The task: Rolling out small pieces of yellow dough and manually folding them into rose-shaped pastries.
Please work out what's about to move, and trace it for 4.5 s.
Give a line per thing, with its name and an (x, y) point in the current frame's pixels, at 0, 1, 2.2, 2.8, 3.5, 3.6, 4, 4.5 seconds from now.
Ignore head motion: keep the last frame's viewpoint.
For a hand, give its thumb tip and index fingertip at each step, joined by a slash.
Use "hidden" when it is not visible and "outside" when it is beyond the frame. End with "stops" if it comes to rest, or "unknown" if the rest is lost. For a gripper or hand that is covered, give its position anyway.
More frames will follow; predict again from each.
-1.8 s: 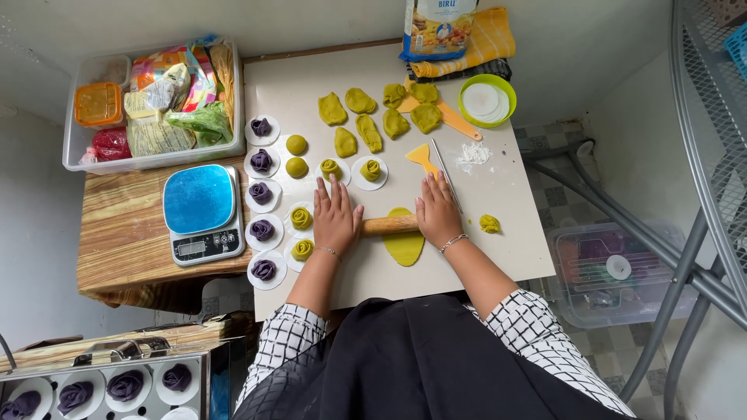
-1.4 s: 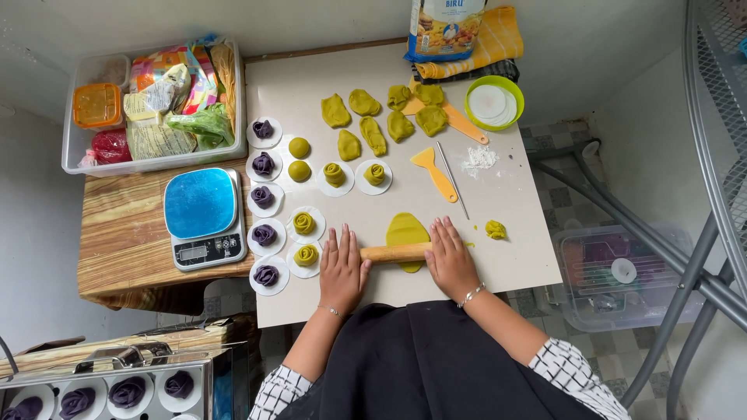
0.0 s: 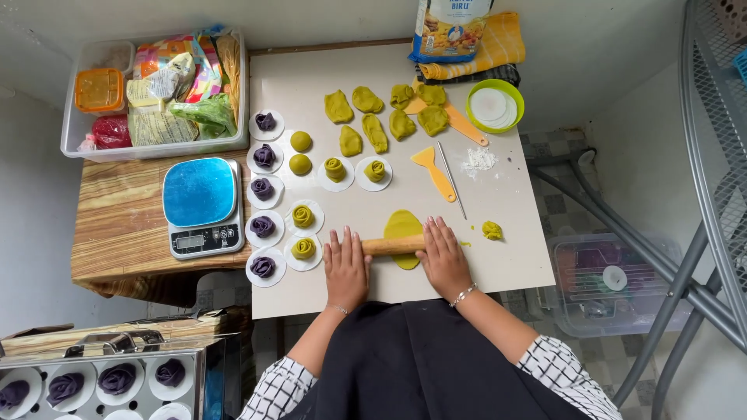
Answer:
wooden rolling pin: (394, 245) (394, 230) (391, 231) (392, 216) (390, 211) (389, 217) (388, 219) (389, 232)
left hand: (370, 256)/(356, 235) (372, 236)/(356, 209) (371, 243)/(354, 215) (369, 214)/(350, 190) (369, 206)/(349, 187) (370, 225)/(351, 199) (369, 228)/(351, 201) (371, 260)/(355, 229)
right hand: (415, 252)/(422, 227) (416, 220)/(422, 199) (418, 225)/(424, 201) (415, 194)/(422, 173) (417, 184)/(423, 163) (418, 198)/(423, 177) (418, 200)/(424, 179) (423, 233)/(428, 209)

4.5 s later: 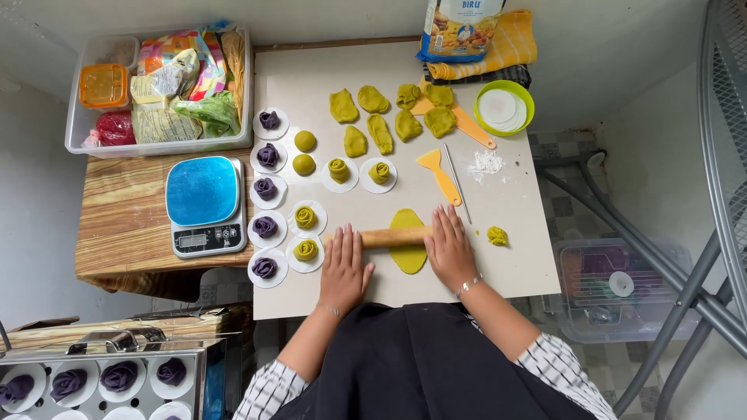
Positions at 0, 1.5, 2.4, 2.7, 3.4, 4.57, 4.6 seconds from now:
wooden rolling pin: (392, 237) (397, 241) (400, 265) (399, 248) (400, 254) (400, 260) (399, 262)
left hand: (374, 264)/(358, 233) (369, 217)/(360, 194) (379, 272)/(367, 242) (378, 235)/(362, 210) (380, 248)/(366, 223) (382, 262)/(370, 234) (382, 270)/(370, 240)
right hand: (427, 238)/(432, 213) (424, 206)/(432, 183) (432, 267)/(435, 239) (433, 227)/(440, 202) (433, 239)/(439, 215) (435, 255)/(441, 230) (435, 263)/(441, 236)

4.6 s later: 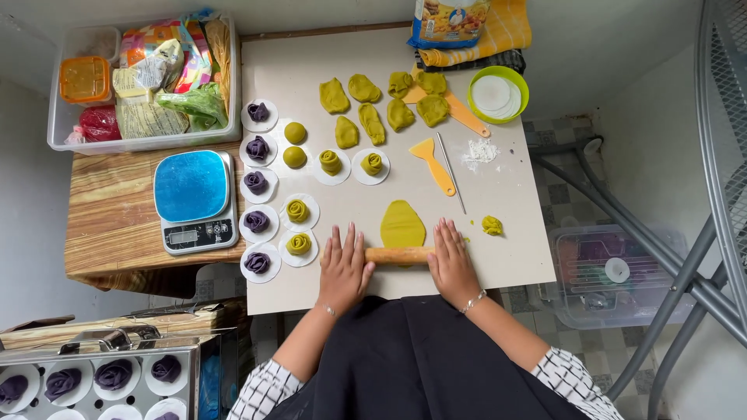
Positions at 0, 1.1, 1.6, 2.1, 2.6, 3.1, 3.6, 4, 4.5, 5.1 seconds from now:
wooden rolling pin: (392, 255) (392, 236) (390, 242) (391, 242) (392, 217) (388, 227) (386, 232) (388, 205) (385, 229) (389, 209)
left hand: (375, 263)/(362, 234) (372, 223)/(357, 198) (369, 231)/(353, 207) (378, 256)/(353, 227) (376, 206)/(356, 183) (377, 229)/(361, 204) (375, 242)/(359, 214) (375, 189)/(353, 162) (378, 241)/(358, 211) (373, 199)/(353, 172)
right hand: (428, 255)/(433, 228) (431, 216)/(437, 191) (426, 227)/(438, 199) (424, 244)/(434, 216) (423, 189)/(436, 164) (426, 211)/(436, 187) (423, 223)/(430, 199) (423, 174)/(433, 149) (421, 223)/(427, 197) (417, 181)/(426, 154)

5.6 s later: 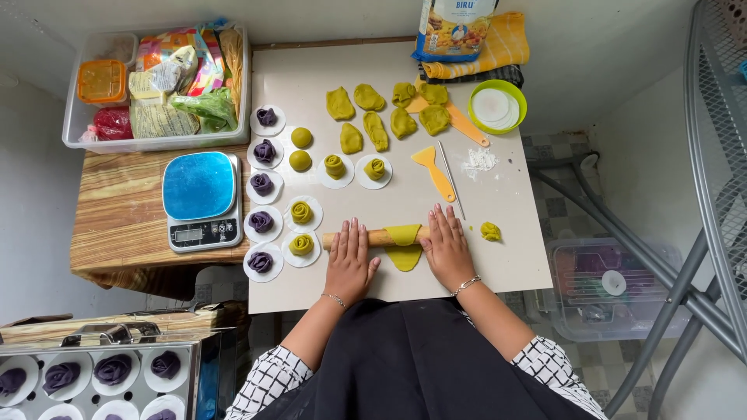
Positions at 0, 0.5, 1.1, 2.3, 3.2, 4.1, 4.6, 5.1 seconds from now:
wooden rolling pin: (389, 238) (385, 233) (384, 235) (386, 236) (450, 214) (454, 208) stops
left hand: (380, 259)/(364, 228) (381, 251)/(364, 221) (381, 252)/(367, 222) (380, 250)/(368, 223) (386, 257)/(383, 229) (381, 256)/(388, 239) (380, 255)/(388, 238) (378, 255)/(376, 232)
right hand: (421, 240)/(430, 214) (405, 245)/(398, 234) (403, 235)/(400, 230) (412, 221)/(418, 220) (467, 255)/(484, 242) (397, 206)/(399, 197) (400, 206)/(403, 206) (408, 226)/(399, 226)

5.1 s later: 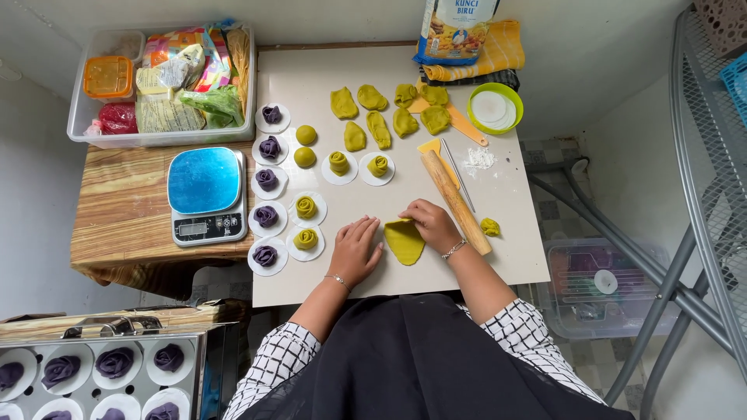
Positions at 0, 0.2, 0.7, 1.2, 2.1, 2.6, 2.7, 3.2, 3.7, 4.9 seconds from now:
flat oval sheet of yellow dough: (404, 239) (404, 247) (418, 248) (397, 236) (402, 231) stops
left hand: (380, 246)/(379, 223) (387, 252)/(382, 227) (404, 251)/(407, 247) (380, 231)/(378, 230) (377, 230)/(374, 221) (377, 229)/(373, 223) (375, 229)/(371, 223) (383, 237)/(388, 221) (396, 248)/(392, 223) (382, 253)/(363, 229)
right hand: (410, 217)/(402, 217) (415, 234)/(407, 235) (440, 239)/(431, 237) (427, 223)/(421, 220) (433, 221)/(430, 215) (433, 219)/(430, 213) (433, 219)/(430, 213) (410, 232)/(412, 211) (402, 243)/(408, 216) (381, 268)/(379, 235)

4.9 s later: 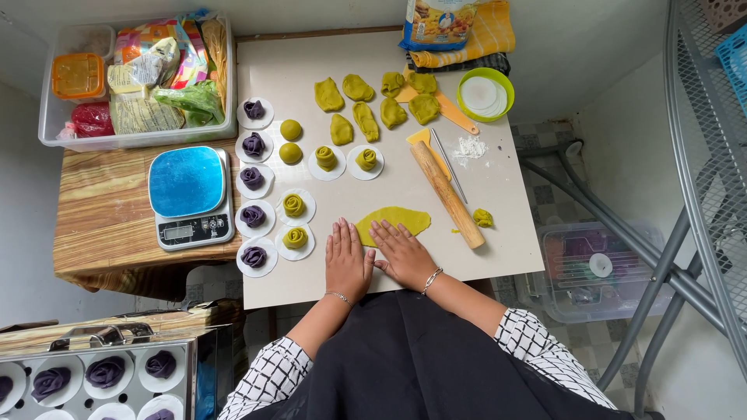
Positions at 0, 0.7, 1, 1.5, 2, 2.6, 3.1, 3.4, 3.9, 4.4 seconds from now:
wooden rolling pin: (446, 194) (446, 194) (446, 194) (446, 194) (446, 194) (439, 191) (402, 224) (394, 233) (399, 233) (398, 218)
left hand: (374, 251)/(353, 227) (374, 251)/(353, 227) (378, 250)/(356, 225) (413, 245)/(396, 215) (379, 257)/(356, 229) (369, 254)/(349, 229) (359, 256)/(335, 230) (362, 255)/(349, 230) (382, 247)/(363, 217) (378, 212)/(359, 187)
right hand: (373, 266)/(369, 233) (379, 254)/(380, 222) (399, 238)/(411, 209) (404, 234)/(410, 208) (409, 231)/(417, 205) (444, 211)/(454, 195) (417, 233)/(405, 216) (407, 240)/(400, 224) (429, 226)/(437, 208) (424, 195)/(431, 173)

